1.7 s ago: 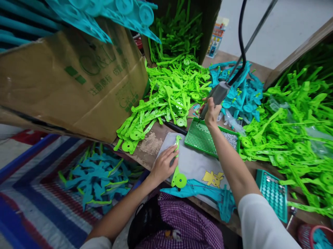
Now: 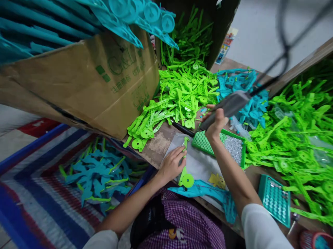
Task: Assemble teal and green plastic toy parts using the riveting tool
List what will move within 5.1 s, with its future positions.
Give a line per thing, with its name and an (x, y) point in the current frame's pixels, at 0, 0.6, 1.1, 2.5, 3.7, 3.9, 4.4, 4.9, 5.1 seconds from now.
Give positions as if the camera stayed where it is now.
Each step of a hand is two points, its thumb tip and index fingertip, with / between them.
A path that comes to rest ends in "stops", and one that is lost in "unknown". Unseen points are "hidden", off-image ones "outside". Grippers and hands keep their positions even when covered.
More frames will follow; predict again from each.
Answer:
gray electric screwdriver: (225, 110) (227, 109) (231, 108) (216, 149) (227, 154) (225, 155) (220, 155) (202, 145) (198, 148)
left hand: (185, 158)/(189, 151) (185, 158)/(189, 152) (185, 158)/(188, 151) (190, 149)/(191, 143) (186, 164)/(187, 163) (186, 165)/(187, 163) (185, 162)/(187, 159) (189, 151)/(189, 150) (188, 152)/(188, 150)
right hand: (212, 109)/(204, 110) (223, 107)/(215, 109) (229, 107)/(219, 107) (206, 158)/(193, 144) (216, 165)/(199, 151) (216, 166)/(198, 152) (211, 165)/(195, 151) (189, 154)/(188, 149) (185, 158)/(187, 152)

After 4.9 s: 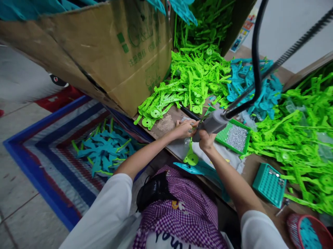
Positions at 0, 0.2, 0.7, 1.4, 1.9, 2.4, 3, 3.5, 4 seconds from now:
gray electric screwdriver: (211, 124) (207, 127) (280, 145) (265, 148) (261, 140) (262, 108) (242, 96) (242, 95) (254, 95)
green plastic bow arm: (191, 149) (190, 150) (187, 148) (189, 141) (192, 142) (191, 141) (193, 137) stops
left hand: (194, 134)/(194, 134) (193, 136)/(193, 134) (189, 134)/(189, 133) (176, 162)/(196, 147) (197, 154)/(197, 151) stops
right hand: (198, 130)/(196, 128) (193, 134)/(194, 132) (262, 149)/(241, 137) (251, 148)/(241, 143) (247, 141)/(238, 137) (252, 105)/(239, 109) (237, 94)/(227, 98) (236, 95)/(228, 99) (250, 92)/(237, 96)

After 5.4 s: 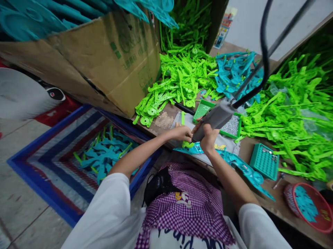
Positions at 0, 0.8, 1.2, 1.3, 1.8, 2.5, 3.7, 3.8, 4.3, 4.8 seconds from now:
gray electric screwdriver: (214, 119) (233, 104) (219, 66) stops
teal plastic bow body: (223, 155) (214, 149) (215, 147) (216, 149) (219, 148) (222, 147) (236, 148) (239, 148) (297, 150) (297, 150)
green plastic bow arm: (184, 131) (180, 124) (180, 121) (181, 122) (181, 122) (192, 124) stops
thin red string: hidden hidden hidden hidden hidden hidden hidden hidden (233, 174) (238, 152)
left hand: (190, 140)/(190, 141) (187, 140)/(188, 130) (188, 145)/(190, 135) (188, 145)/(189, 135) (188, 145)/(189, 135) (233, 156)/(237, 154) (217, 145)/(216, 146) (218, 146)/(218, 145) (265, 151)/(255, 158) (263, 143)/(256, 146)
right hand: (204, 124)/(197, 128) (224, 117)/(222, 113) (238, 162)/(237, 163) (221, 164)/(224, 166) (251, 155)/(248, 158) (252, 157)/(248, 159) (297, 204)/(291, 204) (310, 192)/(300, 186) (243, 175)/(237, 168) (281, 132)/(287, 129)

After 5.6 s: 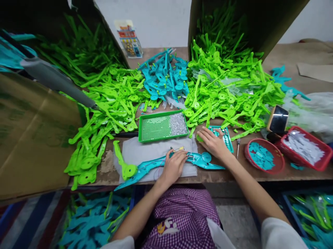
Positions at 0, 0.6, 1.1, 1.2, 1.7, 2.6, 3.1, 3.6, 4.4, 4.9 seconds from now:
teal plastic bow body: (172, 161) (167, 160) (166, 162) (167, 163) (166, 163) (165, 163) (165, 162) (164, 162) (165, 162) (160, 164)
green plastic bow arm: (203, 130) (203, 142) (206, 146) (205, 146) (205, 146) (206, 145) (206, 145) (205, 146) (206, 147) (203, 152)
thin red string: (158, 171) (155, 170) (168, 154) (168, 154) (168, 153) (190, 163) (197, 159) (197, 157) (208, 154) (205, 150)
left hand: (186, 158)/(190, 156) (182, 159)/(186, 157) (179, 162)/(183, 160) (179, 162)/(183, 160) (178, 162)/(182, 160) (183, 165)/(187, 160) (197, 158)/(197, 159) (198, 157)/(197, 158) (205, 168)/(208, 162) (203, 181)/(200, 171)
right hand: (201, 142)/(196, 134) (204, 160)/(198, 148) (200, 165)/(195, 152) (198, 166)/(195, 154) (200, 167)/(195, 155) (198, 163)/(196, 163) (202, 161)/(200, 159) (200, 159)/(199, 160) (211, 153)/(209, 152) (209, 147)/(208, 147)

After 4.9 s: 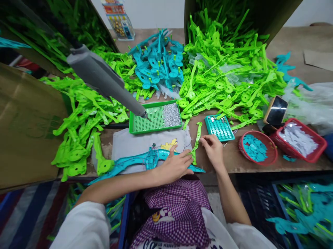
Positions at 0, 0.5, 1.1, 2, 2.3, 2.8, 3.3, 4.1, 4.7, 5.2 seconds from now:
thin red string: (198, 143) (197, 138) (197, 137) (198, 137) (198, 137) (198, 137) (197, 136) (198, 137) (198, 139) (197, 139)
left hand: (194, 173)/(192, 164) (194, 143)/(196, 138) (196, 135)/(196, 136) (196, 134)/(195, 135) (197, 136)/(196, 135) (196, 136)/(196, 137) (196, 136)/(196, 137) (195, 143)/(198, 141) (197, 144)/(197, 145) (195, 145)/(198, 145)

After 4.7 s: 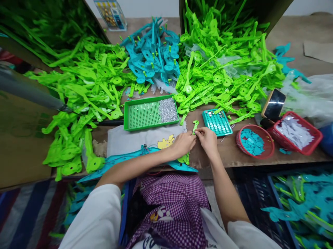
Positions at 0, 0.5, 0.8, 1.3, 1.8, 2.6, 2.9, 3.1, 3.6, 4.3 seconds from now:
thin red string: (195, 133) (194, 134) (192, 137) (192, 138) (192, 138) (190, 145) (190, 145) (190, 142) (190, 144) (187, 149)
left hand: (194, 139)/(195, 140) (192, 141)/(195, 140) (189, 145)/(191, 143) (189, 144)/(187, 146) (190, 145)/(187, 147) (189, 145)/(188, 147) (189, 145)/(188, 147) (189, 145)/(188, 146) (188, 146)/(187, 147) (178, 160)/(187, 155)
right hand: (197, 131)/(195, 132) (196, 132)/(195, 132) (196, 132)/(195, 132) (196, 131)/(195, 132) (196, 131)/(195, 131) (194, 154)/(189, 146) (195, 153)/(190, 145) (195, 146)/(191, 138) (193, 145)/(190, 138) (190, 144)/(190, 141)

